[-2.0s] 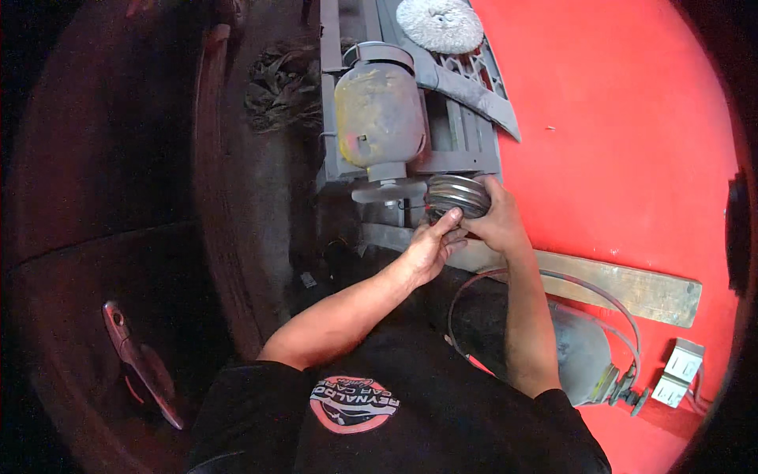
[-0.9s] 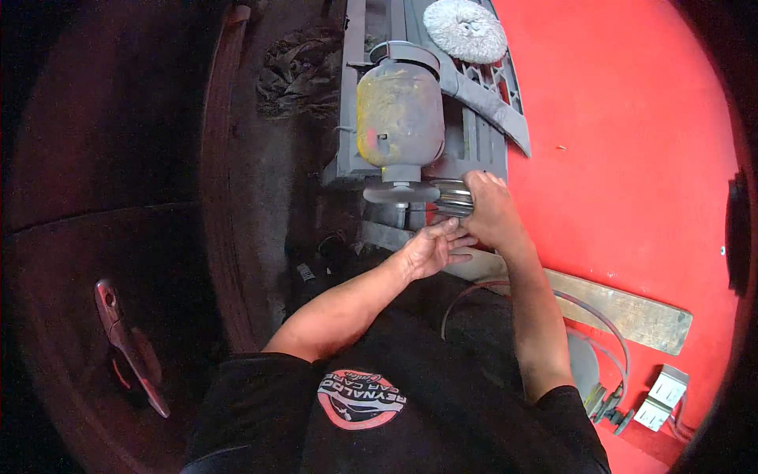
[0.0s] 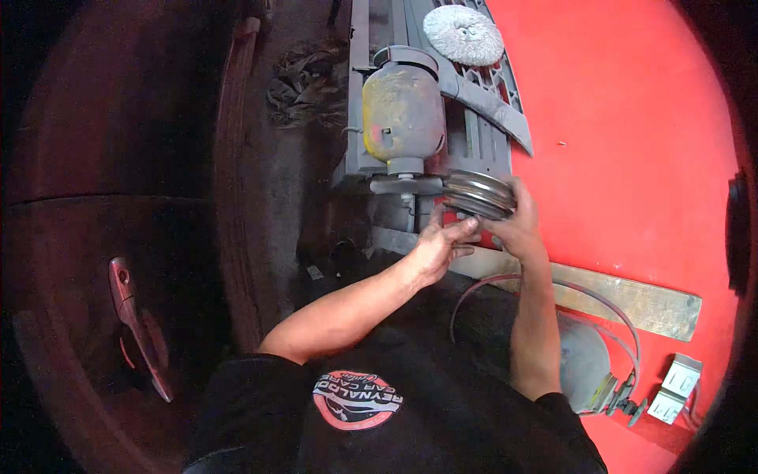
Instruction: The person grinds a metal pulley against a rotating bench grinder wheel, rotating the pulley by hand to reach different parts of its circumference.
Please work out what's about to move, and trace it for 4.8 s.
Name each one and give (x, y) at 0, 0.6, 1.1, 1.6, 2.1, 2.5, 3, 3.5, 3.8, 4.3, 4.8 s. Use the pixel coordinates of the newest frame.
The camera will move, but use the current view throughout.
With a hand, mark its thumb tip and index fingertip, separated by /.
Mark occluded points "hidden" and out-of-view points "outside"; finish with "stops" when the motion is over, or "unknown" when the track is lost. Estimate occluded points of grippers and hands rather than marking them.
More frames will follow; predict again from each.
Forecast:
grooved metal pulley: (480, 196) (479, 234) (471, 234) (472, 209) (457, 195) (448, 196) (452, 199) (464, 199) (485, 215) (471, 216) (462, 196)
left hand: (470, 220)/(460, 206) (472, 252)/(476, 237) (461, 252)/(459, 225) (460, 226)/(470, 225) (453, 213)/(470, 216) (451, 216)/(464, 218) (449, 220)/(464, 226) (455, 219)/(464, 227) (459, 232)/(455, 224) (464, 232)/(465, 224) (454, 214)/(466, 222)
right hand: (481, 217)/(498, 185) (477, 266)/(507, 229) (464, 263)/(499, 229) (470, 229)/(495, 200) (459, 215)/(471, 176) (453, 217)/(461, 179) (455, 219)/(470, 183) (464, 217)/(487, 185) (490, 235)/(511, 201) (469, 228)/(493, 199) (459, 214)/(480, 180)

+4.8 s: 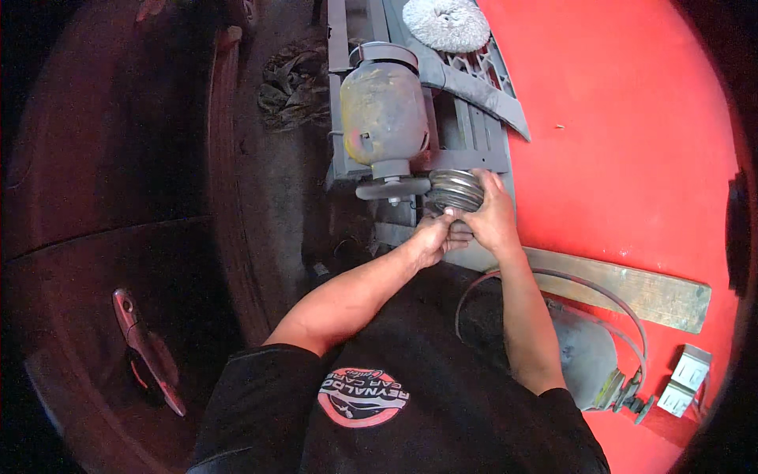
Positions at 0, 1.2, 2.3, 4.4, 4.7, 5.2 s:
grooved metal pulley: (456, 192) (472, 222) (453, 198) (489, 263) (470, 241) (457, 198)
left hand: (450, 210)/(463, 218) (457, 230)/(444, 218) (452, 214)/(460, 214) (463, 264)/(451, 240) (452, 245)/(443, 231) (455, 214)/(462, 211)
right hand: (453, 212)/(472, 175) (472, 249)/(494, 219) (456, 222)/(470, 192) (536, 278)/(522, 260) (514, 231)/(500, 240) (485, 173)/(483, 187)

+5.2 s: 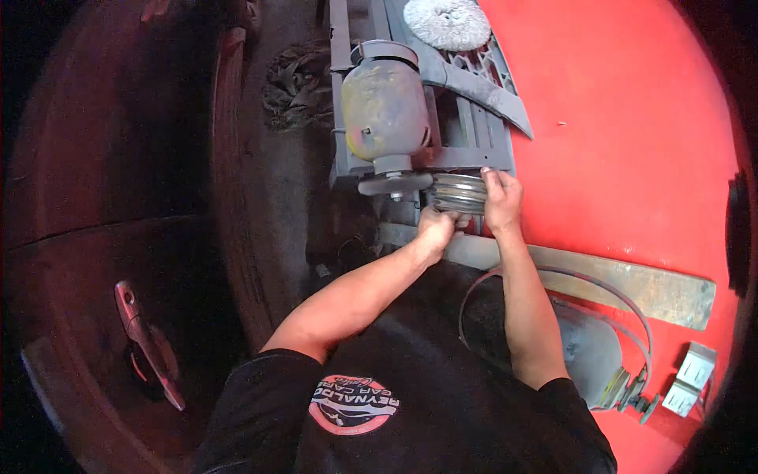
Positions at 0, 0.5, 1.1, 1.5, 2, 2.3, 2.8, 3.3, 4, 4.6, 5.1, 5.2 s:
grooved metal pulley: (459, 194) (454, 185) (467, 185) (482, 211) (457, 196) (454, 190) (462, 190) (488, 215) (456, 192) (463, 191) (489, 213) (485, 214)
left hand: (457, 211)/(464, 207) (455, 203)/(461, 200) (464, 206)/(467, 205) (471, 227)/(475, 225) (461, 210)/(467, 211) (458, 207)/(467, 206) (460, 205)/(465, 204) (474, 230)/(468, 221) (455, 209)/(464, 210) (462, 210)/(466, 210) (479, 232)/(475, 229) (476, 232)/(470, 227)
right hand: (487, 169)/(486, 183) (476, 156)/(476, 171) (499, 158)/(487, 167) (525, 194)/(508, 194) (486, 167)/(481, 178) (476, 162)/(477, 181) (496, 164)/(486, 175) (528, 202)/(508, 198) (486, 168)/(480, 175) (496, 167)/(486, 175) (526, 205)/(507, 194) (527, 209)/(507, 199)

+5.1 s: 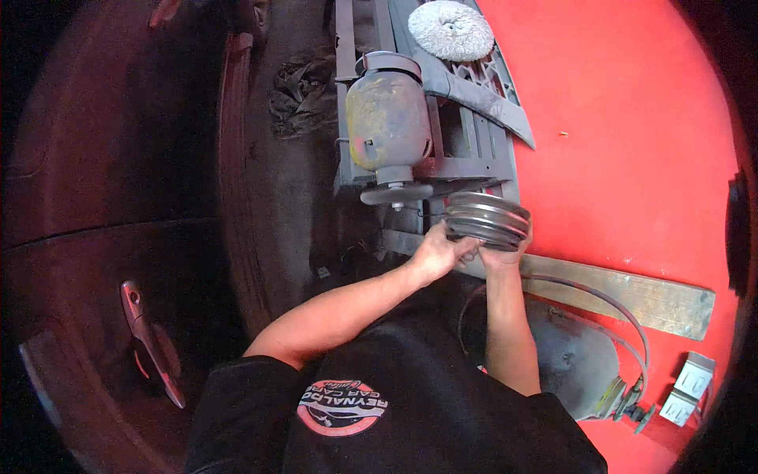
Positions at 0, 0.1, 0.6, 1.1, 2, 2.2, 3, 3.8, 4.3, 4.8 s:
grooved metal pulley: (487, 220) (483, 222) (466, 211) (463, 207) (448, 197) (451, 198) (478, 262) (463, 307) (484, 293) (481, 283)
left hand: (477, 239)/(473, 236) (473, 239)/(468, 234) (460, 226)/(464, 226) (465, 219)/(472, 218) (460, 217)/(476, 222) (461, 221)/(472, 225) (457, 286)/(468, 252) (435, 317)/(422, 280) (455, 318)/(447, 286) (468, 306)/(454, 245)
right hand: (524, 213)/(505, 202) (525, 216)/(505, 206) (506, 196)/(491, 200) (489, 178)/(485, 191) (461, 171)/(473, 185) (475, 173)/(478, 190) (520, 247)/(505, 250) (524, 299)/(502, 310) (518, 289)/(503, 267) (509, 281)/(495, 264)

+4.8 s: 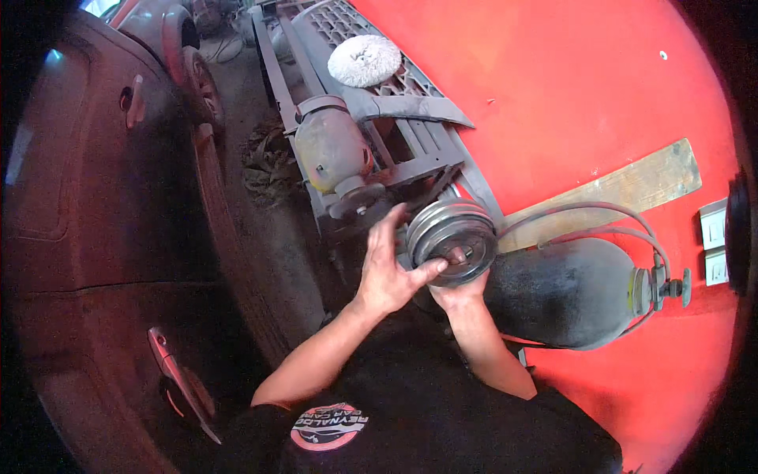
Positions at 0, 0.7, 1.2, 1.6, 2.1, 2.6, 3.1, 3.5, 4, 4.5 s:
grooved metal pulley: (451, 242) (460, 236) (445, 211) (420, 203) (412, 203) (412, 197) (426, 183) (407, 183) (402, 181) (401, 179)
left hand: (444, 262)/(412, 217) (451, 247)/(428, 237) (437, 222)/(446, 232) (426, 222)/(436, 229) (426, 222)/(437, 225) (429, 214)/(438, 219) (425, 197)/(447, 199) (420, 190)/(436, 191) (416, 186)/(434, 185) (414, 186)/(432, 187)
right hand: (481, 233)/(459, 223) (499, 231)/(472, 220) (465, 182)/(458, 200) (419, 169)/(424, 186) (405, 171)/(417, 188) (404, 168)/(417, 183) (433, 159)/(439, 175) (401, 161)/(424, 174) (388, 162)/(407, 170) (382, 161)/(411, 166)

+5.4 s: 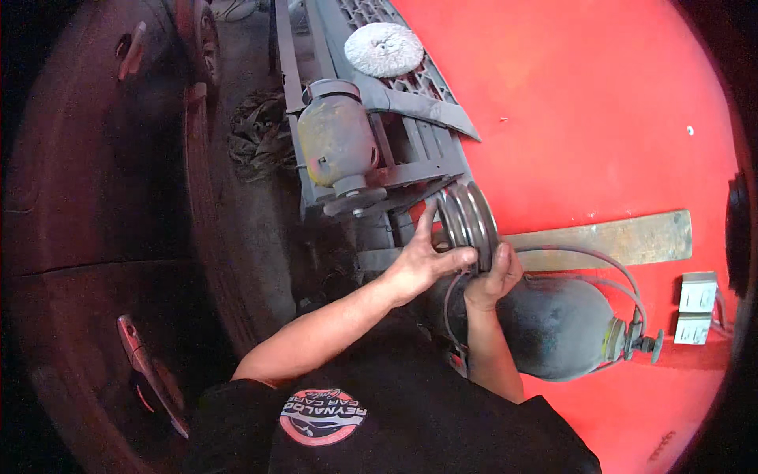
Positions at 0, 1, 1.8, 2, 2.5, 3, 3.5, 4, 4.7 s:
grooved metal pulley: (468, 226) (454, 218) (409, 186) (410, 187) (406, 186) (427, 193) (442, 193) (415, 183) (414, 186)
left hand: (472, 253)/(439, 211) (442, 231)/(444, 239) (418, 205)/(432, 212) (417, 204)/(431, 211) (417, 203)/(431, 210) (424, 212)/(429, 220) (437, 207)/(438, 214) (424, 199)/(435, 207) (430, 206)/(437, 209)
right hand: (503, 245)/(488, 250) (489, 195)/(476, 202) (406, 165)/(420, 173) (404, 163)/(423, 172) (397, 164)/(419, 171) (428, 164)/(442, 180) (472, 170)/(457, 176) (425, 151)/(427, 169) (414, 160)/(426, 174)

